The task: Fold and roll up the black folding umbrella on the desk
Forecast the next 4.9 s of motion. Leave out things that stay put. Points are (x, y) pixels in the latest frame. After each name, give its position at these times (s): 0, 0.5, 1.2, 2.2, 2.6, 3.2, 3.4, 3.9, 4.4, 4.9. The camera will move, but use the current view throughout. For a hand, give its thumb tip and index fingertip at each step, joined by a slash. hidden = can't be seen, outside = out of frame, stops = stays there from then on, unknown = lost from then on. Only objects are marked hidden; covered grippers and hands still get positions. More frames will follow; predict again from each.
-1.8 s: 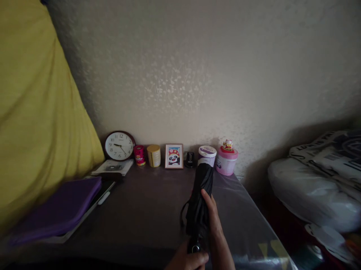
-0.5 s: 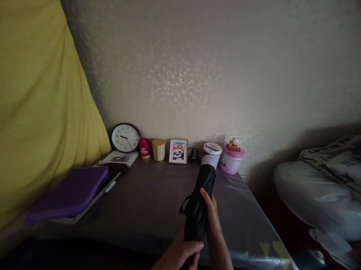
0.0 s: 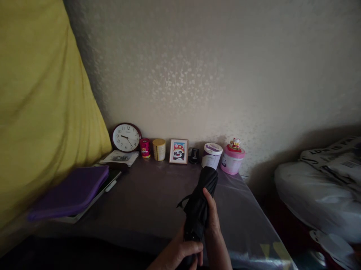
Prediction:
black folding umbrella: (199, 208) (199, 207) (192, 209) (185, 203) (185, 205) (187, 207) (186, 207) (184, 210) (185, 207) (188, 205)
left hand: (202, 246)/(200, 222) (198, 244)/(190, 213) (180, 243)/(181, 208) (170, 228)/(178, 204) (171, 230)/(178, 204) (171, 233)/(171, 206) (170, 234)/(171, 206) (174, 235)/(178, 209) (172, 233)/(178, 209) (172, 229)/(177, 208)
right hand: (204, 190)/(199, 189) (200, 192)/(200, 189) (191, 200)/(194, 190) (187, 196)/(187, 201) (186, 196)/(185, 198) (203, 193)/(200, 196) (199, 195)/(196, 196) (183, 197)/(183, 193) (184, 198)/(183, 200) (201, 202)/(199, 202)

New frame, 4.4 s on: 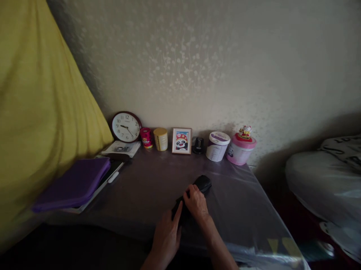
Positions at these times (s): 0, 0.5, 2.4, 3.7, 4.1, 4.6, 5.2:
black folding umbrella: (189, 200) (192, 199) (202, 196) (196, 204) (203, 202) (211, 200) (199, 195)
left hand: (176, 226)/(181, 203) (175, 222)/(180, 201) (180, 212)/(181, 198) (187, 224)/(182, 223) (193, 228)/(187, 232) (193, 226)/(182, 236) (196, 220)/(193, 211)
right hand: (188, 192)/(187, 193) (206, 197)/(204, 196) (232, 217)/(226, 215) (236, 215)/(231, 212) (241, 217)/(234, 214) unknown

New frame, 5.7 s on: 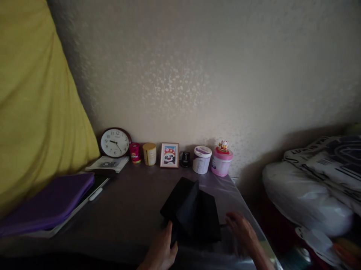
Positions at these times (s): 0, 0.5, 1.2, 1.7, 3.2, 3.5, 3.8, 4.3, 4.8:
black folding umbrella: (188, 211) (189, 218) (190, 218) (190, 218) (192, 220) (195, 218) (195, 214) (193, 212) (194, 209)
left hand: (176, 242)/(171, 221) (172, 246)/(174, 224) (169, 249)/(176, 230) (177, 246)/(178, 211) (181, 242)/(177, 222) (182, 240)/(177, 222) (182, 236)/(176, 219) stops
right hand: (227, 218)/(224, 216) (189, 196)/(179, 193) (183, 192)/(180, 193) (182, 195)/(179, 196) (189, 189)/(190, 193) (206, 182)/(204, 182) (221, 205)/(219, 203) (200, 218)/(205, 209) (180, 208)/(182, 199)

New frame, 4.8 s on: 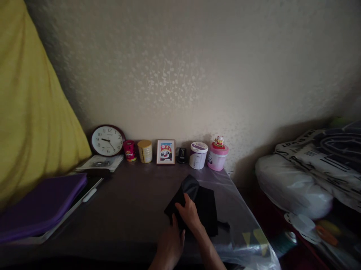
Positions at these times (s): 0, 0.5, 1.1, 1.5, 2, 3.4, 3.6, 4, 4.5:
left hand: (180, 229)/(173, 215) (179, 239)/(181, 220) (178, 239)/(175, 214) (179, 236)/(173, 215) (180, 234)/(173, 214) (178, 232)/(172, 215) (178, 235)/(173, 217) (179, 235)/(180, 218) (178, 232)/(175, 212)
right hand: (179, 203)/(180, 195) (174, 208)/(174, 198) (179, 209)/(173, 207) (179, 193)/(177, 196) (199, 179)/(198, 177) (176, 202)/(178, 193) (175, 203)/(177, 194) (172, 208)/(169, 203) (181, 207)/(176, 206)

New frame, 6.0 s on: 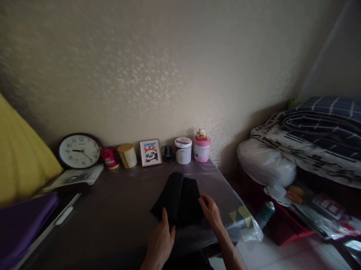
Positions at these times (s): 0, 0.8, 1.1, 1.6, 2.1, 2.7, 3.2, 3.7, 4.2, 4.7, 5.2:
right hand: (201, 199)/(200, 196) (176, 192)/(178, 183) (165, 196)/(168, 186) (162, 199)/(164, 189) (166, 206)/(160, 205) (171, 179)/(168, 177) (194, 186)/(193, 183) (195, 198)/(195, 195) (201, 204)/(199, 197) (186, 190)/(182, 188) (191, 181)/(188, 180)

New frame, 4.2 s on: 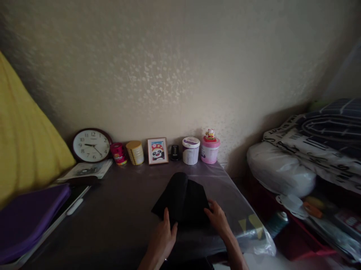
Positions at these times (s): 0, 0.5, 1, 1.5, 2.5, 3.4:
left hand: (174, 222)/(166, 208) (173, 221)/(166, 208) (173, 220)/(165, 208) (173, 220)/(165, 208) (174, 220)/(166, 208) (172, 229)/(173, 214)
right hand: (208, 209)/(206, 201) (192, 192)/(188, 190) (198, 183)/(194, 182) (199, 185)/(199, 186) (175, 183)/(178, 176) (162, 204)/(158, 199)

